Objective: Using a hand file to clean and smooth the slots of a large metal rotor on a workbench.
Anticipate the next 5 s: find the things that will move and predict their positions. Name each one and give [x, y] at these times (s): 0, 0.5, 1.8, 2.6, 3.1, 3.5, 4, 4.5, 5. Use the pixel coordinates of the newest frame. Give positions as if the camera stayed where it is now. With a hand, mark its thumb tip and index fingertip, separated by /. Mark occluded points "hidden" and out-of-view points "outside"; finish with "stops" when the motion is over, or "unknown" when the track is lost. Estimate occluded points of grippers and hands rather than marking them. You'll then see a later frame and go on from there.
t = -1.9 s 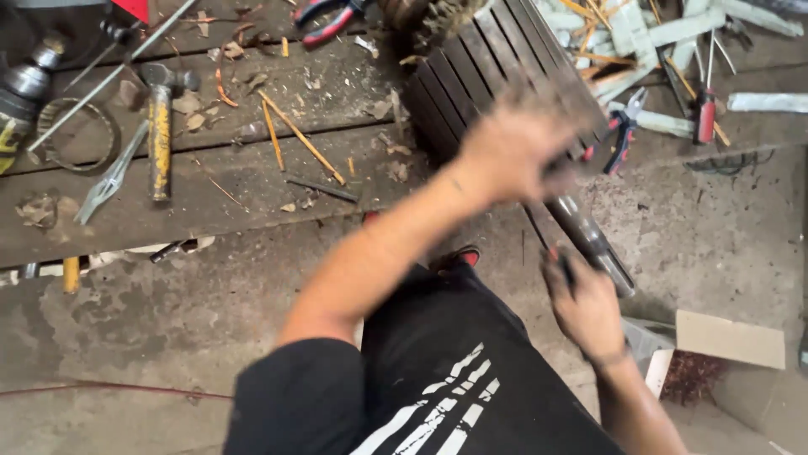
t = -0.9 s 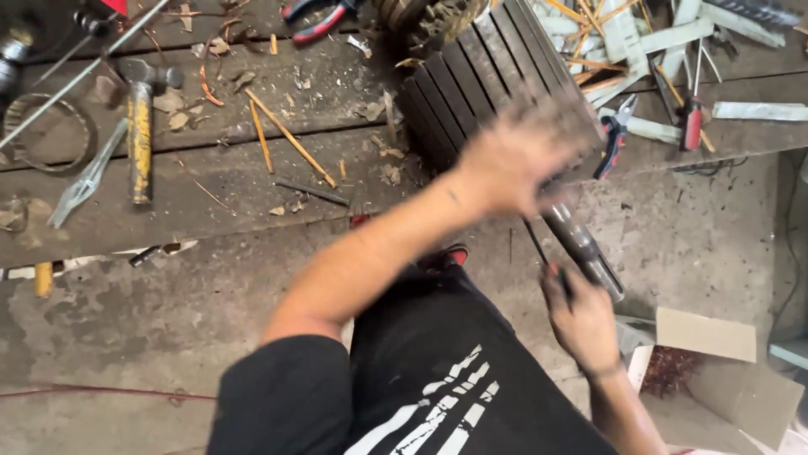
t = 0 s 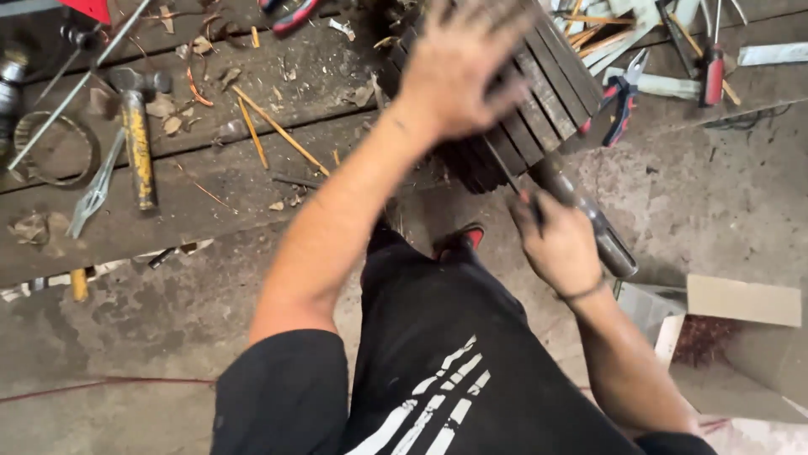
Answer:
flat hand file with black and orange handle: [505, 172] [561, 274] [497, 204] [487, 179] [496, 195] [486, 176] [498, 199] [509, 202] [510, 208]
left hand: [538, 82]/[540, 7] [617, 248]/[637, 190] [578, 201]/[592, 137] [541, 139]/[545, 66] [563, 163]/[572, 95] [538, 122]/[551, 49] [549, 150]/[569, 97] [557, 185]/[578, 120] [561, 170]/[577, 112]
right hand: [517, 203]/[533, 220] [585, 320]/[590, 324] [534, 263]/[531, 256] [510, 245]/[527, 234] [526, 256]/[533, 242] [513, 234]/[523, 232] [522, 257]/[533, 256] [533, 265]/[542, 262] [528, 269]/[539, 268]

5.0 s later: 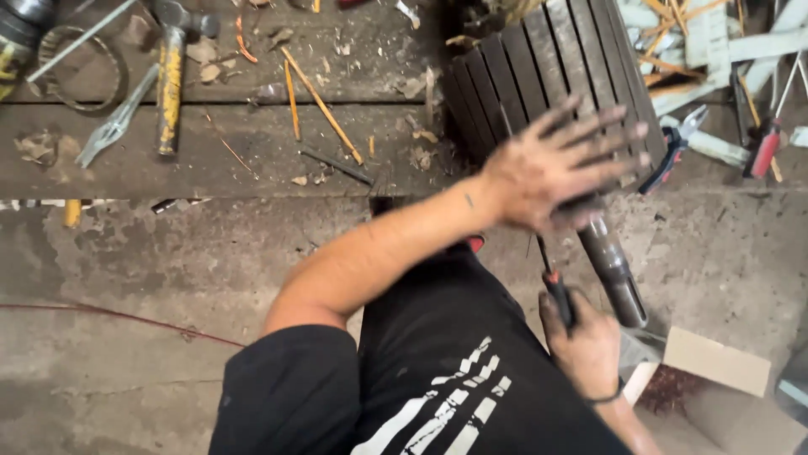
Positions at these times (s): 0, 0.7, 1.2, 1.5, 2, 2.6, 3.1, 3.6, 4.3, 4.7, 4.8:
flat hand file with black and orange handle: [539, 233] [529, 203] [534, 217] [549, 258] [548, 249] [535, 222] [538, 251] [531, 217] [531, 225] [531, 208] [531, 214]
left hand: [612, 213]/[647, 159] [594, 179]/[630, 116] [594, 205]/[633, 143] [612, 262]/[651, 209] [611, 256]/[644, 200] [597, 209]/[635, 153] [604, 253]/[643, 174] [592, 168]/[615, 93] [584, 213]/[618, 146] [589, 168]/[611, 83] [585, 176]/[614, 92]
right hand: [545, 299]/[555, 299] [535, 263]/[550, 269] [541, 279]/[553, 282] [554, 323]/[562, 324] [556, 311]/[564, 313] [544, 284]/[558, 286] [540, 313]/[553, 324] [554, 268]/[542, 249] [548, 293]/[544, 290] [545, 263]/[535, 281] [541, 263]/[533, 282]

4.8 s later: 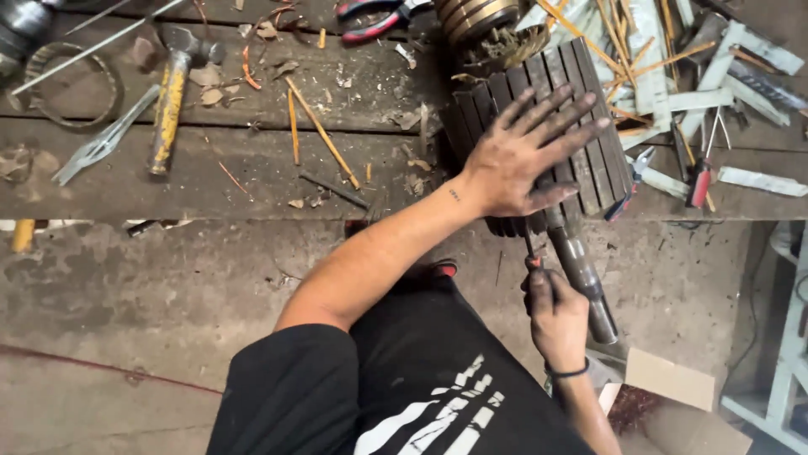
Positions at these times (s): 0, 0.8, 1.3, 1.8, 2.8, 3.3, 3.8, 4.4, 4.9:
flat hand file with black and orange handle: [526, 230] [530, 232] [530, 233] [532, 234] [522, 343] [468, 250] [314, 36] [329, 41] [407, 83]
left hand: [579, 193]/[601, 124] [590, 185]/[603, 118] [582, 195]/[603, 132] [581, 191]/[606, 135] [548, 325]/[586, 300] [452, 223]/[454, 162] [349, 61]/[362, 79] [310, 61]/[303, 38] [401, 114]/[373, 112]
right hand: [539, 274]/[530, 293] [545, 278]/[533, 277] [545, 277]/[534, 303] [543, 278]/[535, 299] [528, 385]/[530, 385] [481, 313]/[495, 308] [459, 260]/[477, 253] [528, 228]/[540, 226] [525, 235]/[522, 241]

